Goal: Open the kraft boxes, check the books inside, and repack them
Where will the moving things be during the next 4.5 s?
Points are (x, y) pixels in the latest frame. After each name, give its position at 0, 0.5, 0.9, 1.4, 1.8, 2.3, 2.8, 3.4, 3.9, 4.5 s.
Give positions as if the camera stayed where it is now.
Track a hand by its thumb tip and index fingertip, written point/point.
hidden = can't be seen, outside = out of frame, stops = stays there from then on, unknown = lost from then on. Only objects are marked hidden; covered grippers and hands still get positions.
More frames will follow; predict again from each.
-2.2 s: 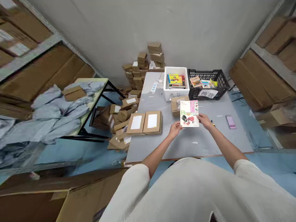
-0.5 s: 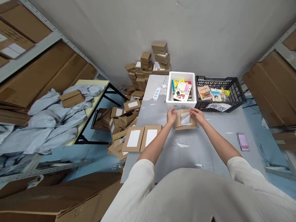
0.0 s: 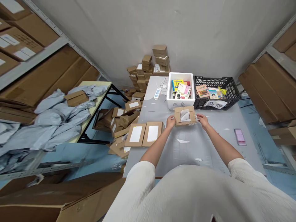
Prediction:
opened kraft box with white paper lining: (185, 115) (186, 117) (188, 126) (189, 132) (189, 129) (165, 126) (127, 121) (122, 137) stops
taped kraft box with white label: (153, 133) (153, 133) (153, 133) (153, 133) (153, 133) (153, 133) (153, 133) (155, 136) (158, 133) (167, 135)
left hand: (175, 119)/(175, 116) (176, 122)/(177, 122) (180, 132)/(178, 129) (180, 138)/(178, 134) (178, 139)/(176, 132) (149, 142)/(147, 135) (108, 145)/(101, 137) (124, 142)/(123, 135) (145, 143)/(148, 137) (159, 146)/(161, 139)
right hand: (197, 117)/(196, 115) (200, 121)/(198, 119) (199, 134)/(199, 130) (199, 140)/(202, 138) (200, 138)/(202, 135) (177, 135)/(179, 131) (132, 133)/(136, 123) (143, 135)/(143, 131) (159, 140)/(159, 137) (169, 145)/(170, 142)

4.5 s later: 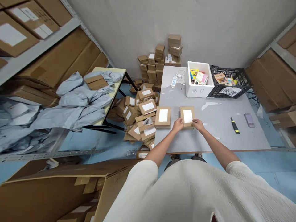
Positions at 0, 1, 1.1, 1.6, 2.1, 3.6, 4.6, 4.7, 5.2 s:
taped kraft box with white label: (187, 117) (210, 116) (210, 116) (208, 117) (208, 121) (210, 120) (209, 120) (210, 119) (212, 115)
left hand: (183, 124)/(184, 119) (209, 123)/(209, 119) (208, 122)/(208, 118) (206, 124)/(200, 119) (203, 120)/(199, 112) (203, 119)/(201, 112) unknown
right hand: (193, 123)/(192, 121) (217, 124)/(215, 122) (217, 123)/(215, 121) (216, 114)/(213, 110) (219, 120)/(217, 114) (220, 119)/(218, 113) (219, 118)/(219, 113) (220, 116)/(221, 111) (223, 118)/(221, 117)

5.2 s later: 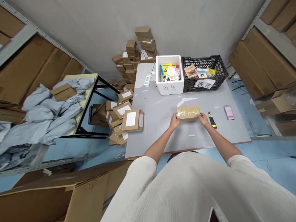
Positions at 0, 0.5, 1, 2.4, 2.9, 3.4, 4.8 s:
taped kraft box with white label: (188, 113) (188, 113) (178, 111) (181, 109) (178, 114) (182, 116) (182, 114)
left hand: (179, 119)/(177, 113) (183, 121)/(184, 114) (178, 111)/(175, 108) (185, 112)/(184, 107) (170, 118)/(169, 113) (174, 119)/(173, 115) (173, 118)/(175, 116)
right hand: (198, 115)/(198, 113) (197, 115)/(197, 111) (185, 110)/(183, 108) (189, 111)/(189, 108) (188, 118)/(187, 115) (193, 120)/(193, 117) unknown

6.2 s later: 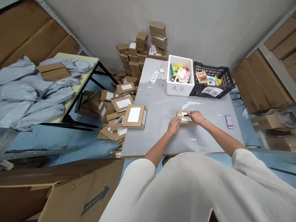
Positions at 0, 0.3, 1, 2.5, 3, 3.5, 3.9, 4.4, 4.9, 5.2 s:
black and yellow utility knife: (188, 115) (188, 115) (188, 115) (208, 118) (204, 117) (208, 121) (207, 121) (205, 121) (208, 124) (209, 124)
left hand: (179, 122)/(182, 120) (179, 122)/(182, 120) (181, 122)/(182, 121) (192, 123)/(194, 119) (192, 124)/(194, 120) (192, 124)/(194, 120) (192, 124)/(194, 120) (193, 124)/(195, 119) (193, 123)/(195, 119) (193, 123)/(196, 117)
right hand: (190, 116)/(188, 116) (190, 117)/(188, 116) (192, 117)/(189, 116) (212, 120)/(209, 119) (206, 118)/(204, 118) (205, 122)/(206, 123) (204, 122)/(205, 123) (204, 122)/(205, 124) (204, 125)/(206, 126) (206, 123)/(208, 126)

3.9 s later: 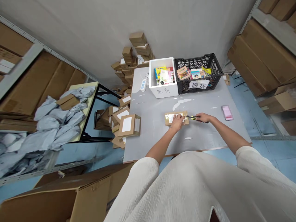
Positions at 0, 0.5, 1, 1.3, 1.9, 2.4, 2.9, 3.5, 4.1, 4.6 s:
taped kraft box with white label: (177, 118) (177, 118) (177, 118) (177, 117) (177, 117) (177, 117) (177, 120) (172, 123) (177, 120) (175, 117)
black and yellow utility knife: (196, 118) (194, 118) (198, 121) (198, 121) (195, 120) (194, 118) (191, 111) (179, 114) (189, 112) (190, 114)
left hand: (183, 123)/(185, 119) (183, 123)/(185, 118) (183, 123)/(185, 118) (183, 122)/(185, 116) (181, 117)/(184, 112) (180, 117)/(183, 111) (180, 119)/(181, 114) (178, 126)/(173, 119) (185, 123)/(180, 115) (178, 126)/(184, 116)
right hand: (194, 120)/(196, 120) (193, 119)/(196, 121) (194, 122)/(197, 123) (196, 120)/(199, 122) (196, 122)/(194, 118) (195, 119)/(193, 116) (192, 114)/(191, 111) (179, 116)/(179, 116) (188, 112)/(189, 113) (188, 113)/(188, 114)

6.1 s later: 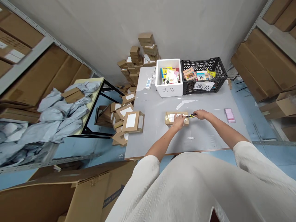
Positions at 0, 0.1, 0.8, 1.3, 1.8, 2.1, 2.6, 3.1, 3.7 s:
black and yellow utility knife: (192, 115) (193, 116) (196, 120) (197, 123) (197, 117) (195, 121) (195, 120) (197, 116) (191, 115)
left hand: (182, 124)/(185, 119) (182, 124)/(185, 119) (182, 124)/(186, 118) (182, 123)/(186, 118) (181, 117)/(184, 111) (182, 118)/(183, 113) (182, 118)/(184, 111) (183, 120)/(181, 112) (173, 123)/(170, 115)
right hand: (195, 116)/(194, 116) (195, 117)/(195, 117) (193, 122)/(197, 122) (192, 123)/(196, 124) (197, 118)/(197, 119) (196, 123)/(193, 119) (195, 122)/(193, 118) (197, 118)/(197, 116) (190, 117)/(191, 116)

